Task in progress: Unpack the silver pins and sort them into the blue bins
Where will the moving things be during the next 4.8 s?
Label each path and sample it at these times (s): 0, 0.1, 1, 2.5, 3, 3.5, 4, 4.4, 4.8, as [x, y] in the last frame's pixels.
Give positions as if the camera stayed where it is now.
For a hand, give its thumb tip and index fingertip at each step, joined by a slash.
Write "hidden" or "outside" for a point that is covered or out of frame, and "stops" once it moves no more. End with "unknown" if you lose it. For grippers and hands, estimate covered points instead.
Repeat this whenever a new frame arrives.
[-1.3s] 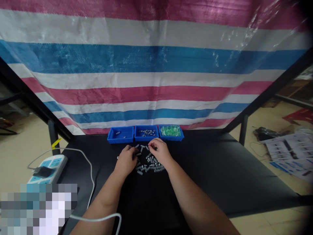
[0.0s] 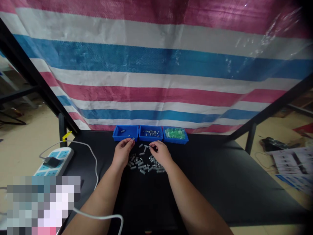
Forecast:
gray pin sleeve: hidden hidden [145, 148] [129, 136] [126, 139] hidden hidden hidden hidden
gray pin sleeve: hidden hidden hidden hidden hidden hidden [138, 147] [126, 138] [125, 139]
left hand: [133, 140]/[131, 140] [132, 139]/[129, 139] [146, 150]/[146, 145] [127, 137]/[130, 131] [124, 137]/[129, 131] [132, 140]/[132, 139] [138, 144]/[138, 144] [126, 136]/[124, 139] [125, 136]/[123, 138]
right hand: [151, 147]/[150, 145] [151, 150]/[149, 147] [148, 149]/[148, 149] [151, 140]/[151, 133] [154, 146]/[151, 145] [146, 153]/[143, 150] [142, 149]/[139, 146] [137, 159]/[134, 156] [140, 158]/[135, 158]

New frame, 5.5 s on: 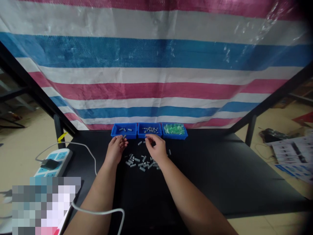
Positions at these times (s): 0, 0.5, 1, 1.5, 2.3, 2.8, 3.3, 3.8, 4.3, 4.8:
left hand: [124, 135]/[122, 137] [125, 136]/[123, 137] [127, 133]/[126, 132] [130, 137]/[130, 131] [138, 149]/[143, 144] [137, 148]/[136, 147] [135, 146]/[135, 143] [125, 136]/[125, 137] [128, 136]/[129, 133] [134, 141]/[134, 139]
right hand: [146, 140]/[145, 136] [151, 141]/[150, 139] [151, 141]/[150, 141] [142, 154]/[141, 151] [145, 150]/[144, 149] [149, 141]/[148, 142] [151, 139]/[152, 131] [152, 143]/[151, 140] [149, 147]/[149, 146] [146, 147]/[143, 146]

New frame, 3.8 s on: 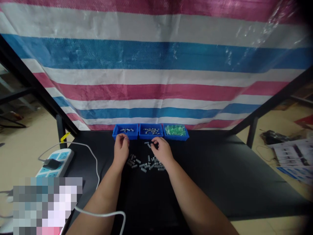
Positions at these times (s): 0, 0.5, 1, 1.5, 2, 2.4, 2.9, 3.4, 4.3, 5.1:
left hand: [127, 137]/[127, 137] [130, 136]/[130, 133] [136, 141]/[136, 139] [135, 140]/[134, 143] [127, 136]/[127, 136] [127, 135]/[128, 135] [122, 136]/[124, 131] [123, 136]/[127, 137] [128, 157]/[133, 152] [134, 146]/[133, 142]
right hand: [153, 144]/[152, 141] [150, 148]/[150, 147] [147, 148]/[145, 147] [139, 150]/[139, 148] [141, 151]/[139, 152] [149, 140]/[153, 129] [152, 145]/[152, 145] [148, 152]/[147, 152] [137, 161]/[134, 159] [143, 148]/[142, 149]

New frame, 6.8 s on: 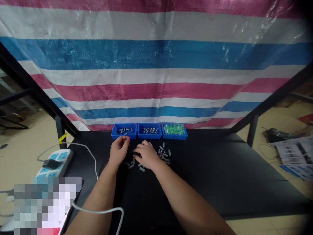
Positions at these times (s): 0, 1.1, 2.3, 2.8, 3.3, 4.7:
left hand: [130, 139]/[130, 139] [144, 151]/[148, 146] [135, 147]/[135, 145] [122, 133]/[120, 130] [125, 135]/[124, 133] [137, 157]/[143, 152]
right hand: [135, 155]/[133, 152] [158, 137]/[156, 130] [153, 143]/[150, 143] [153, 143]/[150, 143] [147, 157]/[146, 157] [155, 140]/[153, 140]

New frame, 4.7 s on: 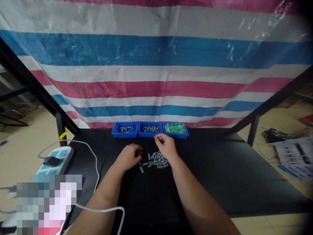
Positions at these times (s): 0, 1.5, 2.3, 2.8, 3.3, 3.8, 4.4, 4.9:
left hand: [138, 155]/[143, 150] [130, 149]/[131, 148] [135, 162]/[137, 157] [136, 154]/[136, 155] [131, 159]/[136, 156] [128, 132]/[124, 129] [131, 141]/[130, 141] [134, 153]/[136, 148]
right hand: [156, 138]/[154, 139] [149, 148]/[147, 148] [152, 143]/[152, 145] [150, 142]/[152, 141] [151, 143]/[151, 140] [150, 146]/[149, 145] [138, 159]/[132, 156] [143, 154]/[138, 155]

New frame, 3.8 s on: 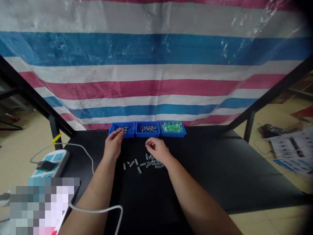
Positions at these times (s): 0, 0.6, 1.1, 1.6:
left hand: [124, 133]/[121, 130] [128, 142]/[127, 142] [132, 154]/[133, 149] [137, 156]/[138, 155]
right hand: [147, 146]/[146, 146] [136, 160]/[130, 157] [140, 155]/[136, 156] [146, 146]/[142, 145]

